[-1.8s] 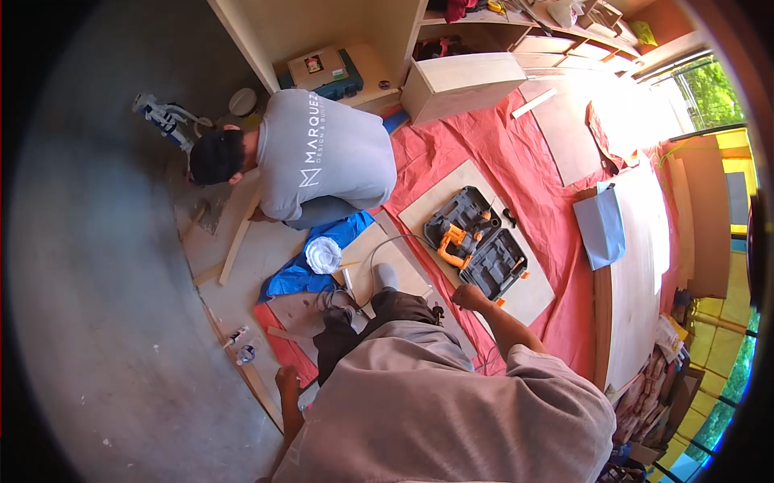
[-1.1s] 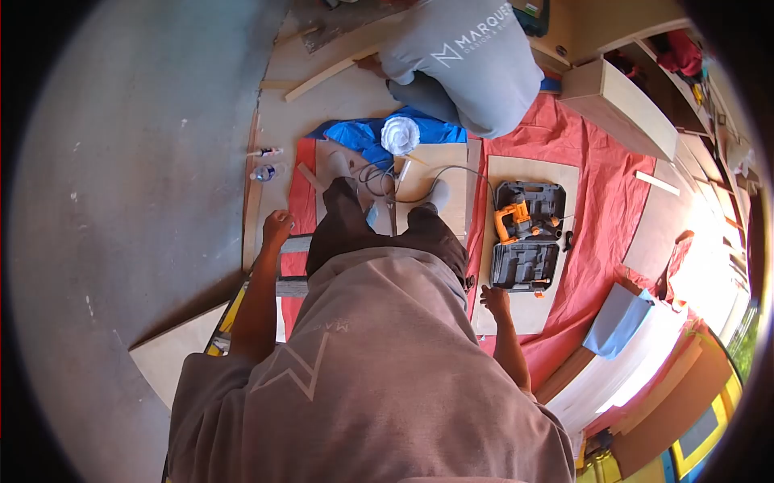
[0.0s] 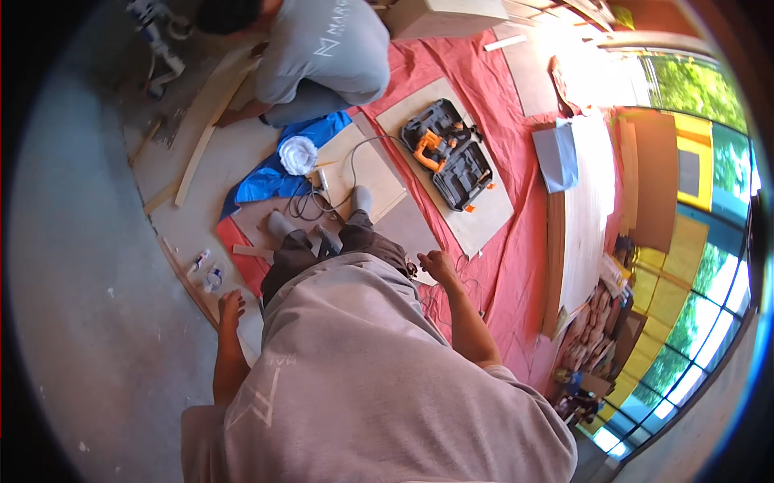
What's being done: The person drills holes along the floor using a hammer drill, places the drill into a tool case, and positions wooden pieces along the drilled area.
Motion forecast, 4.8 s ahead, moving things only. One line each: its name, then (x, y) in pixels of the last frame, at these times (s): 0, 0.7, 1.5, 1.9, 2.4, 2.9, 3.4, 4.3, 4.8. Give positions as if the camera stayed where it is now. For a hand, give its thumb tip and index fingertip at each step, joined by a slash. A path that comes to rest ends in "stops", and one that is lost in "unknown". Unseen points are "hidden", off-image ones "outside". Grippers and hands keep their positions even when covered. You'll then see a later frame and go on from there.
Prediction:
left hand: (238, 290)/(239, 291) (270, 213)/(266, 212) (246, 285)/(245, 284) (248, 273)/(250, 275) (267, 300)/(269, 303) (248, 276)/(253, 280) (249, 291)/(255, 296) (255, 291)/(261, 296) (258, 293)/(263, 294)
right hand: (419, 255)/(424, 265) (433, 264)/(432, 273) (428, 238)/(433, 247) (427, 230)/(427, 237) (425, 223)/(425, 227) (425, 220)/(427, 224) (418, 223)/(420, 223) (413, 232)/(416, 229) (412, 236)/(413, 236)

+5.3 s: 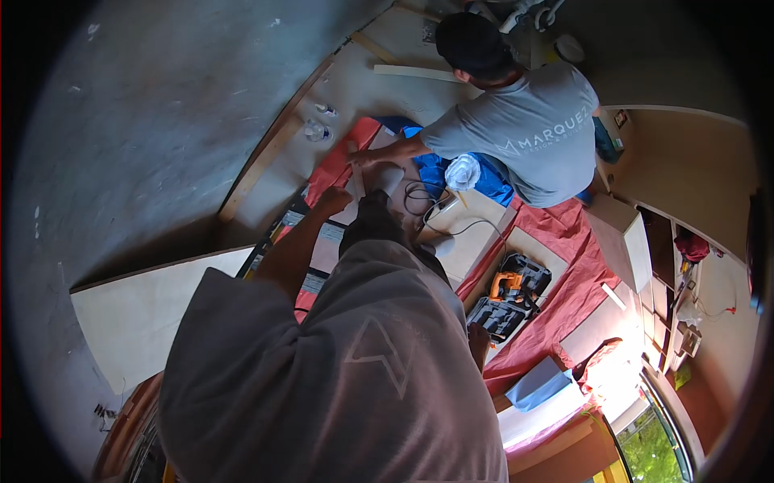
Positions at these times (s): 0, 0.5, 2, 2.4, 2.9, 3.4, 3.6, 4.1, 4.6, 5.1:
left hand: (351, 199)/(345, 202) (352, 194)/(347, 200) (359, 192)/(355, 197) (359, 195)/(356, 201) (362, 195)/(360, 199) (350, 190)/(349, 194) (341, 189)/(340, 190) (337, 188)/(334, 187) (343, 177)/(344, 177) (347, 176)/(344, 176)

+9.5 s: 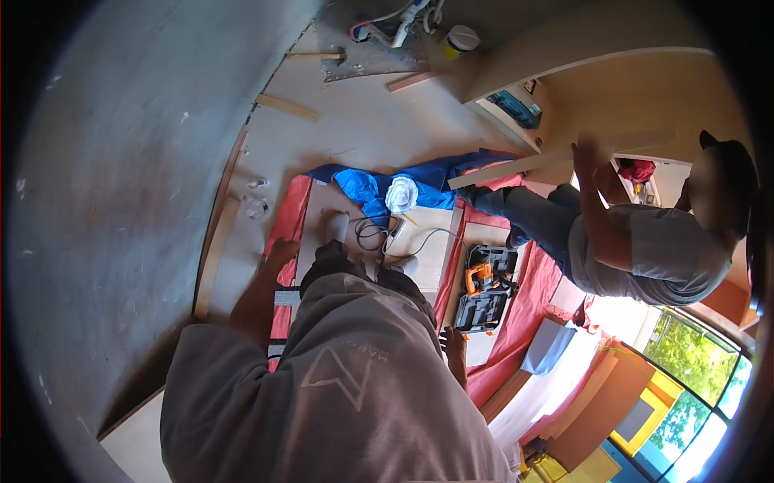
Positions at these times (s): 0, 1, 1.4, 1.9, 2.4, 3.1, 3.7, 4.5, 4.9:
left hand: (300, 244)/(297, 248) (301, 239)/(299, 242) (306, 231)/(300, 234) (314, 239)/(307, 241) (307, 243)/(306, 244) (309, 242)/(306, 244) (315, 233)/(312, 238) (324, 231)/(321, 233) (324, 234)/(319, 235)
right hand: (449, 327)/(443, 329) (451, 329)/(442, 332) (580, 474)/(568, 459) outside (484, 298)/(480, 305) (447, 331)/(440, 342) stops

